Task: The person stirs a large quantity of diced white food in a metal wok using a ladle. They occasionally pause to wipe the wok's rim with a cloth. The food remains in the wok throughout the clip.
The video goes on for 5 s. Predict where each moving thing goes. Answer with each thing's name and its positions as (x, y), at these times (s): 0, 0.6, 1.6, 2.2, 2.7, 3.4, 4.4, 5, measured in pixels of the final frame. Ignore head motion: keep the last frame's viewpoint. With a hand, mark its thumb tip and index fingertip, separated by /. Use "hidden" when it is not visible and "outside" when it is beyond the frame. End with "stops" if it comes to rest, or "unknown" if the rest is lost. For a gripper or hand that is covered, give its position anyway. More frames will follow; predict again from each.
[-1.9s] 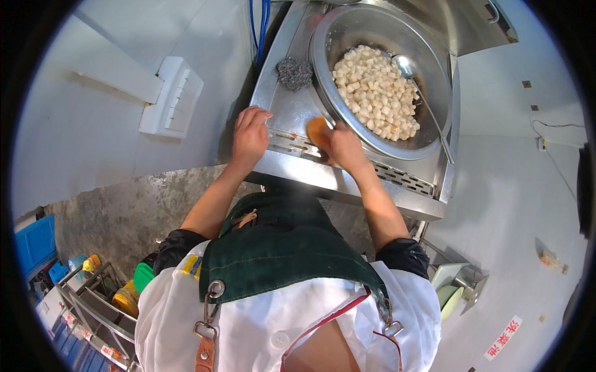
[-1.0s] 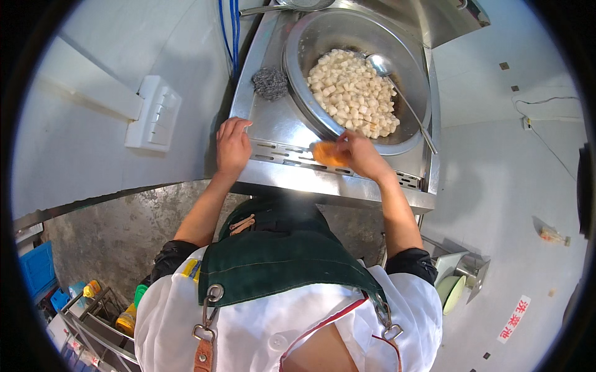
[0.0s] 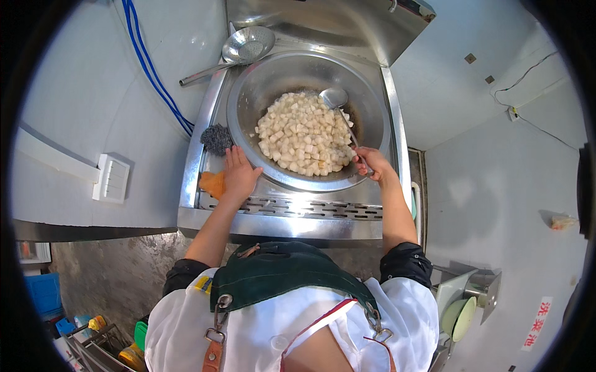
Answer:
long-handled metal ladle: (348, 129) (373, 188) (371, 129) (337, 133) (330, 155) (347, 126) (323, 175) (366, 128)
left hand: (258, 170)/(237, 147) (259, 172)/(239, 147) (260, 173)/(242, 150) (261, 174)/(241, 151) (262, 174)/(244, 151) (247, 157)/(230, 116) (258, 140)/(231, 115) (242, 130)/(233, 112)
right hand: (358, 151)/(355, 152) (436, 241)/(421, 214) (385, 170)/(392, 163) (371, 180)/(370, 167) (336, 180)/(338, 175) (349, 162)/(350, 153) (361, 221)/(352, 193) (380, 170)/(383, 157)

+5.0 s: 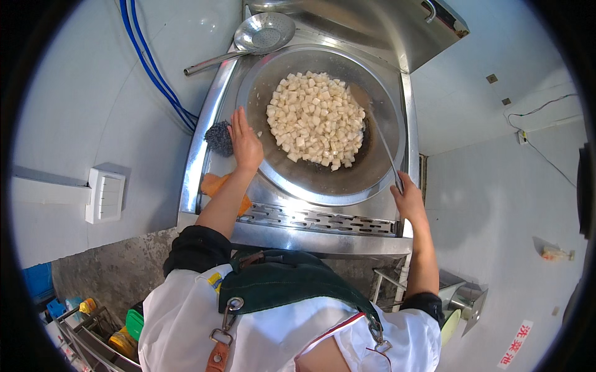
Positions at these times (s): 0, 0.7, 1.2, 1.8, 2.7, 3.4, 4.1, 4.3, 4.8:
long-handled metal ladle: (382, 139) (370, 137) (299, 150) (363, 202) (369, 156) (388, 161) (372, 127) (349, 112) (364, 163)
right hand: (392, 189)/(397, 174) (402, 185)/(401, 169) (331, 211)/(330, 198) (418, 247)/(416, 236) (373, 190)/(374, 184) (395, 207)/(396, 198) (395, 180)/(395, 164) (362, 161)/(364, 146) (410, 215)/(404, 194)

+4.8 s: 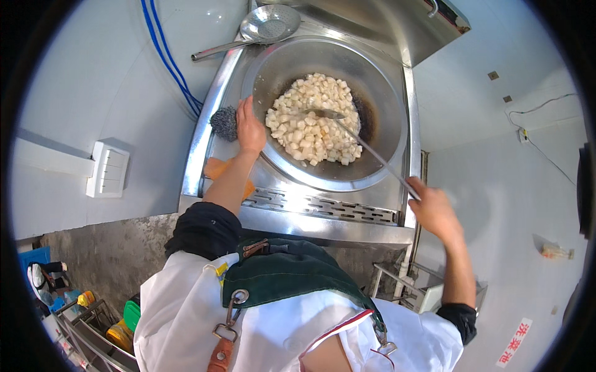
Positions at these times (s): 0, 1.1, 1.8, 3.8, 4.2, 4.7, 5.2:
long-handled metal ladle: (367, 149) (348, 130) (370, 57) (413, 101) (369, 113) (405, 113) (343, 101)
right hand: (412, 201)/(407, 180) (368, 145)/(366, 142) (413, 57)/(404, 71) (458, 114)/(448, 121) (411, 119)/(405, 126) (463, 128)/(450, 141) (396, 109)/(390, 123)

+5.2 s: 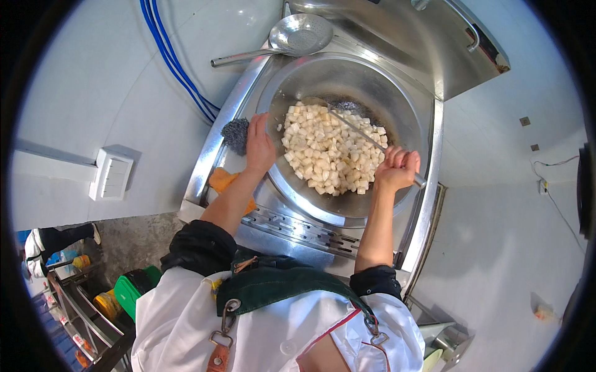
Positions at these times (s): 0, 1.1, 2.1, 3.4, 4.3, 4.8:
long-handled metal ladle: (361, 133) (341, 182) (391, 166) (419, 158) (419, 217) (375, 196)
right hand: (415, 152)/(406, 166) (345, 208)/(343, 213) (436, 183)/(427, 196) (467, 165)/(454, 179) (480, 256)/(464, 265) (382, 223)/(381, 232)

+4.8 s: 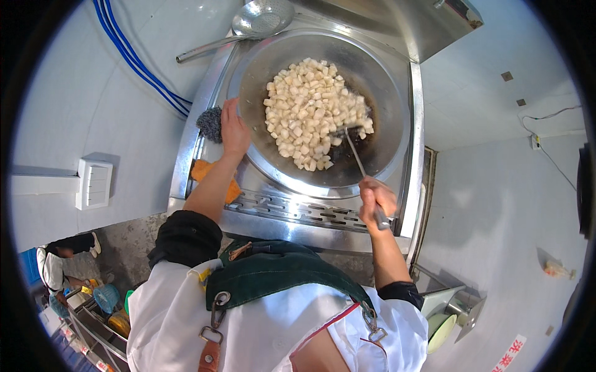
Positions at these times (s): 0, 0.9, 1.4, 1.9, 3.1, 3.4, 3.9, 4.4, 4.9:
long-handled metal ladle: (358, 161) (385, 205) (321, 144) (400, 125) (382, 110) (379, 110) (377, 115) stops
right hand: (369, 186)/(369, 197) (461, 256)/(444, 265) (329, 168)/(326, 172) (468, 145)/(452, 158) (427, 133)/(415, 129) (392, 119)/(389, 122) (361, 88)/(361, 87) (353, 84)/(355, 83) (368, 153)/(369, 151)

